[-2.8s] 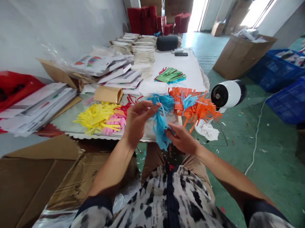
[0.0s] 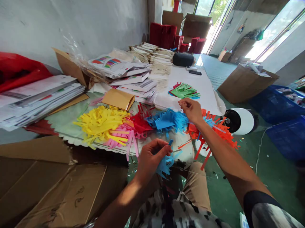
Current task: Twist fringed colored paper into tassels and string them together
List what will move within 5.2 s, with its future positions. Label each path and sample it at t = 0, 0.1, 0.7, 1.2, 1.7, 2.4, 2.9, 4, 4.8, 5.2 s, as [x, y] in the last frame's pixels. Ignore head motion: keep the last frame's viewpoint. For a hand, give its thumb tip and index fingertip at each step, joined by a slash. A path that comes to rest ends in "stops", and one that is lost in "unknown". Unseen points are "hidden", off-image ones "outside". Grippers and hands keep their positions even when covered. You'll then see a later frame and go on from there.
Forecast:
light blue paper tassel: [165, 163] [165, 163] [169, 164] [171, 167] [178, 179] [224, 106] [203, 119] stops
red fringed paper tassel: [140, 122] [140, 122] [140, 122] [140, 122] [140, 122] [140, 122] [140, 122] [191, 107] [216, 137] [217, 146]
left hand: [171, 146]/[169, 148] [172, 147]/[170, 149] [184, 157]/[183, 159] [191, 162]/[188, 162] [197, 172]/[194, 177] [184, 181]/[186, 179] [144, 141]/[146, 140] [137, 135]/[136, 125] [123, 138]/[126, 136] [122, 148]/[125, 148]
right hand: [180, 104]/[178, 103] [179, 114]/[176, 114] [190, 153]/[186, 154] [193, 161]/[190, 161] [206, 165]/[204, 168] [245, 122]/[240, 112] [193, 136]/[188, 131] [195, 107]/[194, 107] [225, 136]/[228, 129] [229, 147]/[230, 139]

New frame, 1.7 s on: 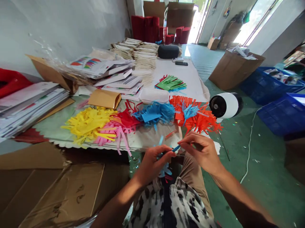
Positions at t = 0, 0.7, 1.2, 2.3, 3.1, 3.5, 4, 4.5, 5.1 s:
light blue paper tassel: [166, 163] [203, 91] [188, 107] stops
red fringed paper tassel: [126, 118] [126, 118] [126, 118] [170, 95] [192, 119] [190, 127] [187, 133] [172, 147] [185, 139]
left hand: [174, 152]/[174, 157] [168, 163]/[171, 162] [129, 134]/[131, 133] [125, 131]/[123, 122] [110, 135]/[113, 133] [111, 144]/[115, 143] [141, 92]/[140, 92] [147, 86]/[148, 84] [191, 134]/[189, 136]
right hand: [180, 144]/[178, 147] [211, 101]/[206, 93] [176, 123]/[171, 120] [170, 95]/[170, 96] [197, 117]/[197, 110] [199, 126]/[194, 118] [198, 135]/[191, 124] [184, 145]/[178, 139] [194, 136]/[194, 138]

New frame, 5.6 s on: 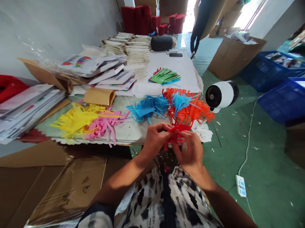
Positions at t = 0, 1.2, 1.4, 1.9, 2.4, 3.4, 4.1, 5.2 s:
red fringed paper tassel: [177, 133] [179, 145] [177, 144] [177, 137] [173, 137] [147, 117] [146, 111] [150, 104]
left hand: [179, 130]/[173, 135] [183, 143]/[180, 132] [179, 140]/[177, 126] [175, 134]/[174, 127] [159, 136]/[166, 124] [135, 124]/[136, 123] [121, 119]/[123, 117] [128, 110]/[134, 98]
right hand: [173, 140]/[176, 134] [192, 146]/[189, 146] [192, 145]/[187, 143] [201, 130]/[195, 126] [187, 135]/[181, 131] [167, 105]/[162, 103] [164, 100]/[162, 98] [172, 99]/[167, 95]

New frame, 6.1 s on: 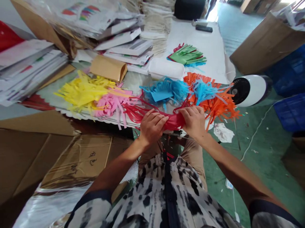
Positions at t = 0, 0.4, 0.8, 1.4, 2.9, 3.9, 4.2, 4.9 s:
left hand: [164, 122]/[169, 118] [167, 130]/[172, 123] [167, 133]/[171, 127] [160, 118]/[157, 122] [170, 136]/[174, 128] [170, 126]/[171, 122] [171, 127]/[171, 122] [164, 124]/[162, 122]
right hand: [182, 118]/[178, 112] [218, 115]/[213, 97] [178, 135]/[171, 128] [179, 121]/[181, 125] [183, 127]/[179, 118] [175, 127]/[174, 124] [175, 126]/[173, 124] [178, 123]/[177, 123]

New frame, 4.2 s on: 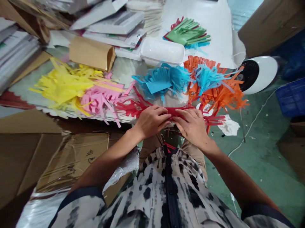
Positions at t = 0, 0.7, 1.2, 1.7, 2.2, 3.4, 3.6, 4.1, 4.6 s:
red fringed paper tassel: [172, 113] [169, 113] [167, 113] [169, 111] [164, 111] [169, 109] [168, 109] [170, 109] [174, 110]
left hand: [171, 122]/[170, 117] [163, 119]/[161, 117] [159, 110]/[153, 113] [161, 111]/[164, 109] [150, 113]/[154, 114] [160, 108]/[156, 110] [159, 107]/[154, 110] [161, 111]/[165, 111] [168, 111]/[168, 112]
right hand: [175, 121]/[173, 118] [179, 117]/[178, 117] [177, 113]/[180, 116] [175, 111]/[175, 110] unknown

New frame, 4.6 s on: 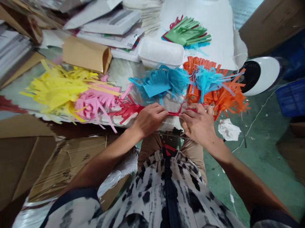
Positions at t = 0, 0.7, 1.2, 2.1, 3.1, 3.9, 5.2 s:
red fringed paper tassel: [173, 114] [166, 112] [166, 113] [167, 122] [178, 143] [166, 133] [146, 122]
left hand: [167, 116]/[167, 116] [158, 109]/[156, 110] [158, 112]/[156, 112] [160, 131]/[166, 124] [184, 148]/[178, 144] [158, 96]/[148, 97] [152, 103]/[152, 103]
right hand: [182, 119]/[179, 119] [175, 111]/[177, 114] [175, 110]/[177, 113] [174, 118]/[168, 118] [186, 135]/[177, 137] [180, 146]/[177, 147] [172, 58]/[171, 58]

